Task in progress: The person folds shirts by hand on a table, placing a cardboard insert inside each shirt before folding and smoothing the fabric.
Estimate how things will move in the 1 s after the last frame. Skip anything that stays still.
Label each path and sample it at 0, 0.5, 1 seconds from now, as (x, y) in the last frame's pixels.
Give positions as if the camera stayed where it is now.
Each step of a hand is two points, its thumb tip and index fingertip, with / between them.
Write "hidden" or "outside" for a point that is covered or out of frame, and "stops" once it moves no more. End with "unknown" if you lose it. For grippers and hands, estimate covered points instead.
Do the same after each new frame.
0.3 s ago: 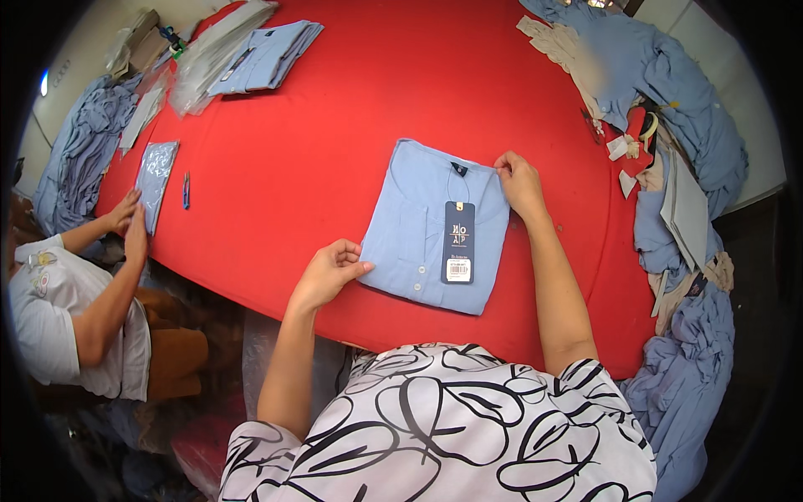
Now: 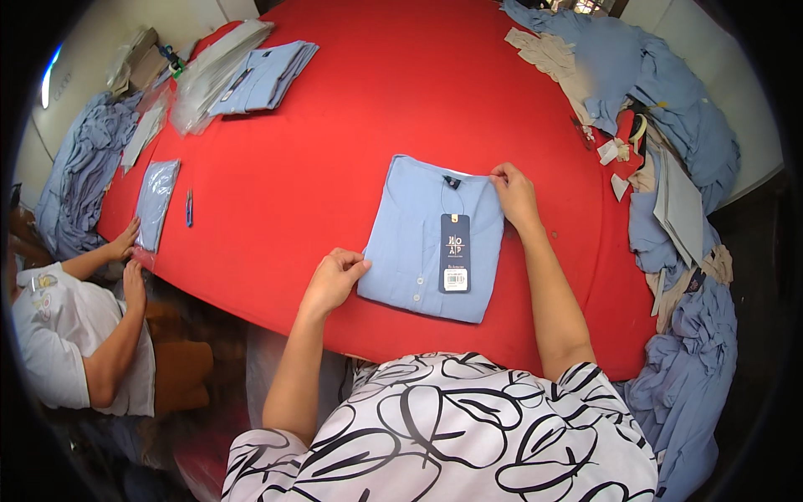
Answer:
folded light blue shirt with tag: (432, 241) (436, 239) (370, 162)
left hand: (366, 264)/(363, 260) (395, 197)/(390, 157) (320, 145)/(325, 106)
right hand: (496, 177)/(498, 174) (496, 230)/(501, 208) (424, 152)/(424, 114)

